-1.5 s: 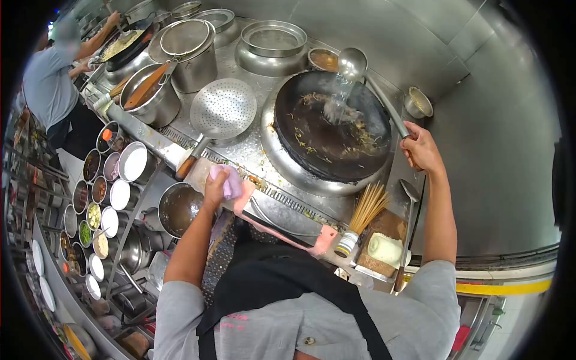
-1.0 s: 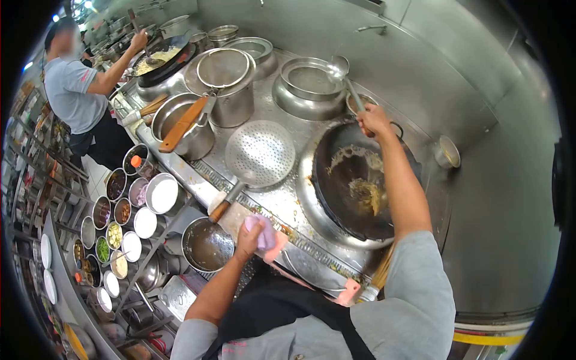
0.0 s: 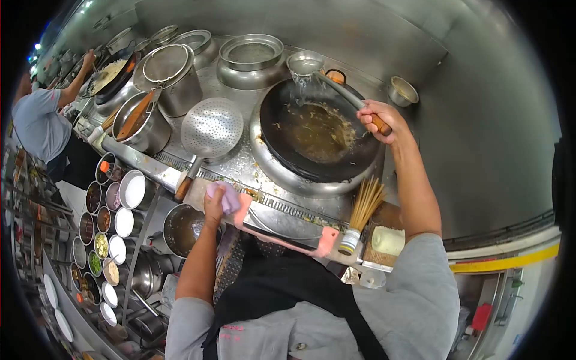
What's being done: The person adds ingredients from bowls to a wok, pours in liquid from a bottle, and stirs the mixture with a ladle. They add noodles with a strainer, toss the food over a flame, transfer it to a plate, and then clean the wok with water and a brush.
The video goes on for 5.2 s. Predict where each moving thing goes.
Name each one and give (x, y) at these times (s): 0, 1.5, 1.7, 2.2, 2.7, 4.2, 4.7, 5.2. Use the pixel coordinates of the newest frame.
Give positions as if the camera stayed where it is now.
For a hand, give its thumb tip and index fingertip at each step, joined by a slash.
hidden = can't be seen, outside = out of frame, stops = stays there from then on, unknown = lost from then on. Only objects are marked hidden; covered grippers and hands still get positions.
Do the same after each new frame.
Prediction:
long steel ladle: (335, 87) hidden hidden hidden (405, 188) stops
bamboo wok brush: (362, 214) (393, 167) (334, 148) (336, 126) (358, 143) (356, 138) (349, 155) (334, 152)
light purple cloth: (225, 197) (224, 197) (223, 196) (222, 199) (226, 195) (226, 197) (243, 189) (304, 178)
left hand: (222, 187)/(223, 186) (222, 188)/(222, 186) (222, 187)/(221, 185) (220, 189)/(219, 186) (223, 185)/(225, 184) (222, 189)/(223, 187) (237, 179)/(240, 175) (307, 163)/(309, 166)
right hand: (363, 109)/(360, 105) (377, 210)/(393, 188) (353, 175)/(350, 153) (353, 145)/(350, 128) (368, 160)/(368, 146) (361, 155)/(359, 136) (370, 172)/(364, 153) (357, 169)/(353, 154)

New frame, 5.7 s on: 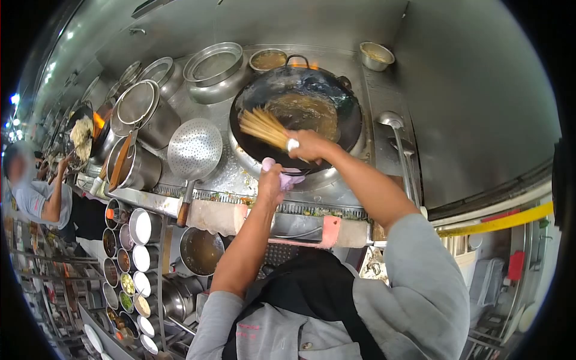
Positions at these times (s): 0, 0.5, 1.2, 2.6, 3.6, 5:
black wok: (296, 120) (287, 119) (299, 94) (300, 116) stops
long steel ladle: (401, 155) (401, 155) (401, 155) (401, 155) hidden (234, 66)
bamboo wok brush: (272, 132) (372, 155) (338, 208) (356, 199) (350, 204) (350, 204)
light purple cloth: (283, 175) (256, 179) (268, 154) (274, 171) (273, 322) (204, 216)
left hand: (283, 168)/(283, 163) (260, 172)/(264, 166) (272, 149)/(260, 136) (274, 164)/(273, 158) (272, 319)/(271, 320) (204, 212)/(196, 206)
right hand: (295, 155)/(288, 131) (375, 189)/(386, 163) (352, 208)/(341, 212) (360, 208)/(363, 194) (253, 227)/(243, 220) (231, 86)/(232, 84)

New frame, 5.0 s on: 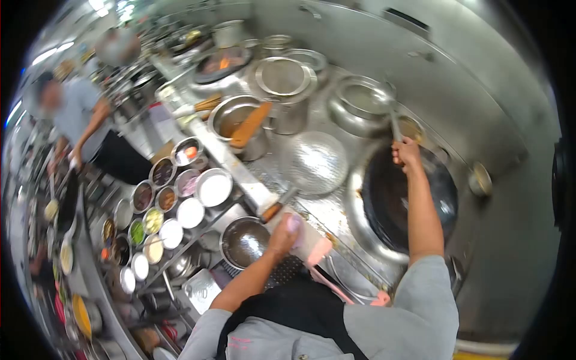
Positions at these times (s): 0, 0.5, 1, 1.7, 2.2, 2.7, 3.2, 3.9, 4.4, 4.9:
long steel ladle: (395, 121) (370, 111) (423, 153) (436, 135) (368, 109) (401, 127) (447, 201) (451, 290) stops
bamboo wok brush: (413, 294) (413, 294) (413, 294) (413, 294) (413, 294) (413, 294) (413, 294) (413, 294) (430, 292) (408, 214)
right hand: (394, 144)/(395, 142) (382, 118)/(385, 121) (442, 179)/(437, 184) (442, 175)/(448, 162) (372, 111)/(376, 113) (418, 148)/(413, 151) (442, 252)/(447, 241) (429, 327)/(440, 319) (411, 310)/(433, 298) (413, 240)/(417, 222)

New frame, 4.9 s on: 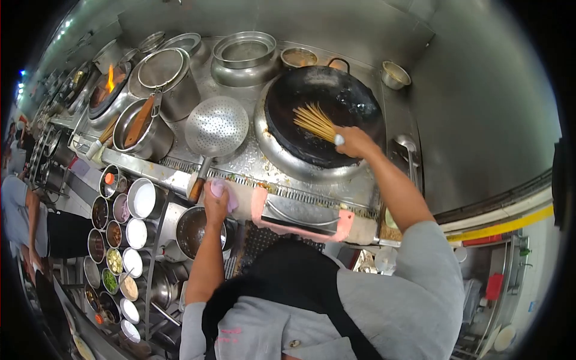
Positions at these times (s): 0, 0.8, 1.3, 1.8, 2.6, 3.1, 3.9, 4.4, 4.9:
black wok: (323, 115) (323, 115) (323, 115) (323, 115) (322, 117) (320, 115) (330, 100) (350, 105) (315, 115)
bamboo wok brush: (321, 126) (319, 123) (301, 108) (309, 104) (359, 134) (318, 131) (365, 202) (362, 206) (417, 121)
light purple cloth: (223, 194) (224, 193) (224, 193) (224, 193) (310, 166) (296, 158) (301, 138) (315, 176) (281, 161)
left hand: (225, 189)/(214, 181) (226, 188)/(216, 182) (226, 187)/(216, 181) (226, 188)/(218, 182) (308, 149)/(309, 155) (301, 150)/(301, 146) (309, 134)/(297, 121) (324, 184)/(312, 159) (282, 152)/(285, 149)
right hand: (339, 147)/(335, 129) (339, 149)/(337, 129) (320, 137)/(321, 116) (328, 134)/(329, 117) (381, 149)/(372, 131) (343, 157)/(335, 133) (373, 215)/(366, 211) (371, 213)/(363, 210) (419, 153)/(426, 131)

